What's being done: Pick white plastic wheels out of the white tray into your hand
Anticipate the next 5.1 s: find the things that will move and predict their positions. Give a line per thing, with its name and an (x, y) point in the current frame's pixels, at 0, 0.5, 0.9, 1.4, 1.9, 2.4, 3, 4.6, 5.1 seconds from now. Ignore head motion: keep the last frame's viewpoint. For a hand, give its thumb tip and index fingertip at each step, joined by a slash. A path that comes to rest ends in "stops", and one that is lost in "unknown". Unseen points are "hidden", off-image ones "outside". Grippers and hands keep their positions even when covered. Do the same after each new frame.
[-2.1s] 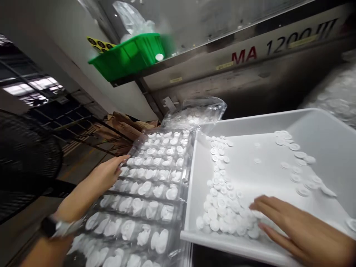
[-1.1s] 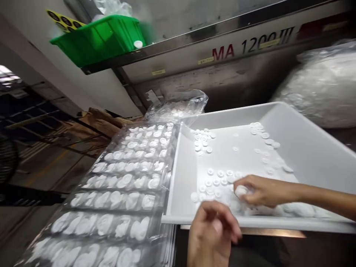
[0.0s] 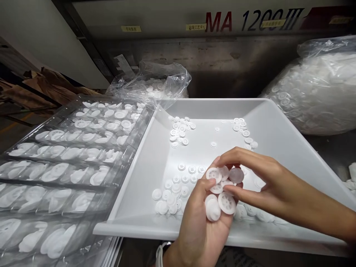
handful of white plastic wheels: (221, 191) (218, 192) (217, 189) (220, 190) (218, 189) (219, 189) (217, 187) stops
left hand: (217, 174)/(220, 159) (215, 172)/(214, 159) (207, 170)/(216, 155) (209, 171)/(221, 158) (207, 172)/(216, 156) (206, 171)/(213, 157) (203, 171)/(214, 155) (202, 173)/(208, 158) (206, 179)/(206, 165)
right hand: (225, 187)/(216, 172) (226, 184)/(222, 178) (225, 174)/(223, 162) (228, 174)/(224, 160) (234, 187)/(230, 170) (231, 170)/(233, 173) (231, 189)/(234, 168) unknown

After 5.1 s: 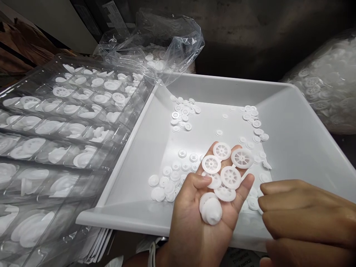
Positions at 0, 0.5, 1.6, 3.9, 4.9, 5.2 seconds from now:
handful of white plastic wheels: (222, 179) (229, 182) (233, 185) (227, 181) stops
left hand: (215, 173)/(210, 154) (225, 185)/(226, 147) (220, 172)/(230, 145) (219, 182)/(219, 145) (217, 177)/(218, 145) (216, 175)/(218, 144)
right hand: (254, 266)/(290, 265) (253, 220)/(231, 206) (244, 245)/(230, 220) (258, 219)/(251, 234) outside/(251, 241) (255, 221)/(249, 230)

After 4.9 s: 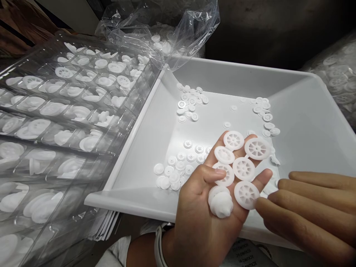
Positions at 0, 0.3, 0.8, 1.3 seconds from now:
left hand: (230, 167)/(229, 134) (228, 164)/(229, 133) (237, 178)/(232, 133) (234, 188)/(233, 135)
right hand: (262, 264)/(262, 233) (270, 214)/(260, 223) (269, 223)/(259, 234) (262, 215)/(258, 223)

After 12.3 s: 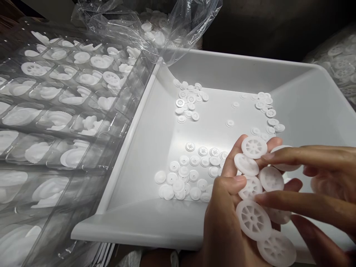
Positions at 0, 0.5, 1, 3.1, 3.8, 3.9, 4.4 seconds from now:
handful of white plastic wheels: (263, 194) (285, 199) (310, 204) (326, 229) (283, 238) (270, 227) (254, 203)

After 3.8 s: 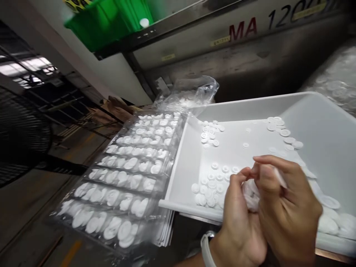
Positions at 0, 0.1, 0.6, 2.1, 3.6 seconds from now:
handful of white plastic wheels: (254, 191) (250, 189) (253, 189) (253, 188) (250, 181)
left hand: (247, 172)/(251, 175) (244, 172)/(248, 178) (247, 175)/(244, 163) (241, 165)/(251, 153) (236, 163)/(245, 151)
right hand: (261, 166)/(255, 162) (249, 167)/(245, 166) (262, 184)/(256, 176) (259, 181)/(243, 176) (260, 200)/(250, 192)

